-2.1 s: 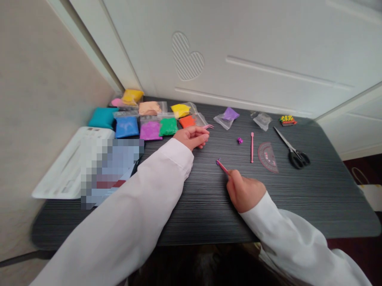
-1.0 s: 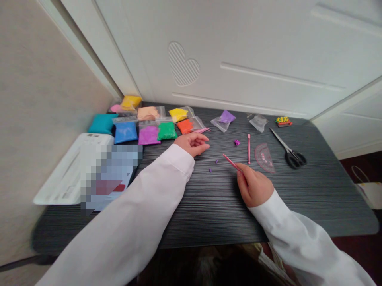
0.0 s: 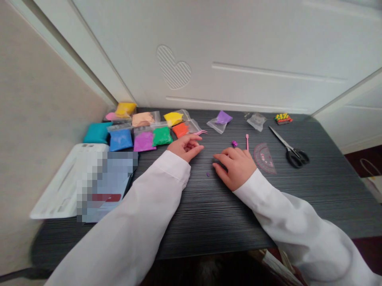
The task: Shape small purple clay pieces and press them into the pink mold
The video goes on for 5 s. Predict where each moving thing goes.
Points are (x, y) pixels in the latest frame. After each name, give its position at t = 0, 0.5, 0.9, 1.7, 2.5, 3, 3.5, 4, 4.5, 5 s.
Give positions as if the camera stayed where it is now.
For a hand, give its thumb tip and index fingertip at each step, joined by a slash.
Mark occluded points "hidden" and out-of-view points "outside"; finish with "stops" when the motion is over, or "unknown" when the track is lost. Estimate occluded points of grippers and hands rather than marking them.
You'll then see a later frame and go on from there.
right hand: (217, 165)/(215, 157) (216, 167)/(213, 165) (225, 163)/(219, 159) (227, 166)/(225, 162) (229, 166)/(233, 163) (230, 165)/(233, 163) (238, 157)/(229, 149) (231, 163)/(233, 159) stops

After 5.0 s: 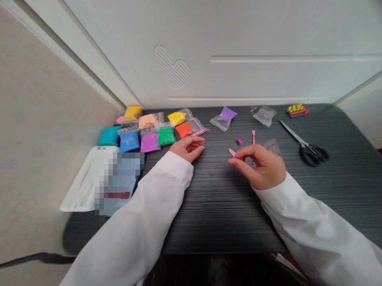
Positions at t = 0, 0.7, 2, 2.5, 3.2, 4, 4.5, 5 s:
right hand: (232, 162)/(235, 159) (236, 160)/(228, 153) (235, 159)/(229, 153) (236, 160)/(236, 157) (237, 160)/(239, 157) (242, 153)/(235, 144) (243, 154)/(241, 155) (243, 153)/(238, 146)

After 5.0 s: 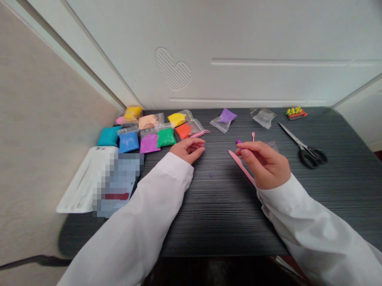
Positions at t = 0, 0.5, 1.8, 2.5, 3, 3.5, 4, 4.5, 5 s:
right hand: (244, 155)/(239, 147) (240, 158)/(239, 152) (229, 163)/(225, 158) (227, 165)/(224, 161) (227, 166)/(224, 160) (212, 178)/(209, 174) (230, 165)/(227, 164) (233, 161)/(237, 160) (235, 160)/(236, 163)

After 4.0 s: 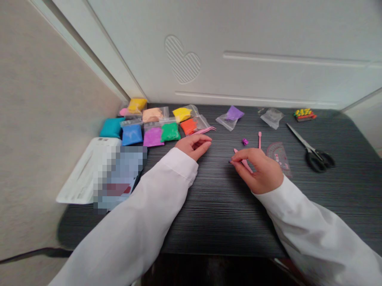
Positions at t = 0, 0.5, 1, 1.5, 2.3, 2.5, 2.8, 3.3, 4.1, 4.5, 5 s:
left hand: (211, 145)/(211, 141) (210, 147)/(210, 137) (208, 144)/(208, 138) (207, 146)/(209, 140) (211, 142)/(216, 136) (211, 142)/(212, 137) (214, 144)/(212, 142) (216, 145)/(215, 141) (226, 161)/(224, 158) (209, 156)/(208, 154) (217, 164)/(215, 162)
right hand: (237, 164)/(234, 163) (240, 160)/(244, 159) (242, 159)/(243, 162) (247, 152)/(244, 156) (252, 147)/(246, 142) (248, 148)/(249, 148) (251, 147)/(248, 144) (258, 144)/(250, 139) (255, 144)/(248, 138) (242, 154)/(236, 152) (238, 158)/(232, 154)

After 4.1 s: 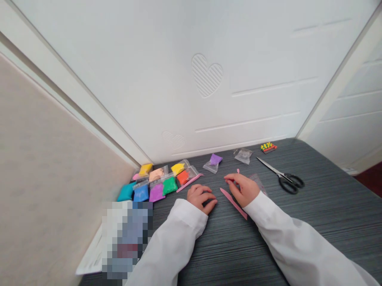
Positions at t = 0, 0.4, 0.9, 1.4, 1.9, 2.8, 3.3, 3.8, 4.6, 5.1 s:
left hand: (216, 201)/(215, 198) (202, 200)/(201, 198) (209, 206)/(207, 204) (210, 208)/(210, 204) (210, 210)/(210, 203) (209, 209)/(209, 205) (209, 209)/(210, 204) (209, 212)/(209, 204) (207, 205)/(208, 203) (206, 187)/(207, 185)
right hand: (230, 182)/(224, 179) (222, 192)/(219, 192) (221, 197)/(217, 194) (220, 197)/(218, 198) (220, 199)/(222, 201) (219, 202)/(218, 201) (216, 207)/(215, 203) (219, 205)/(216, 198) (221, 200)/(216, 199) (223, 195)/(219, 194)

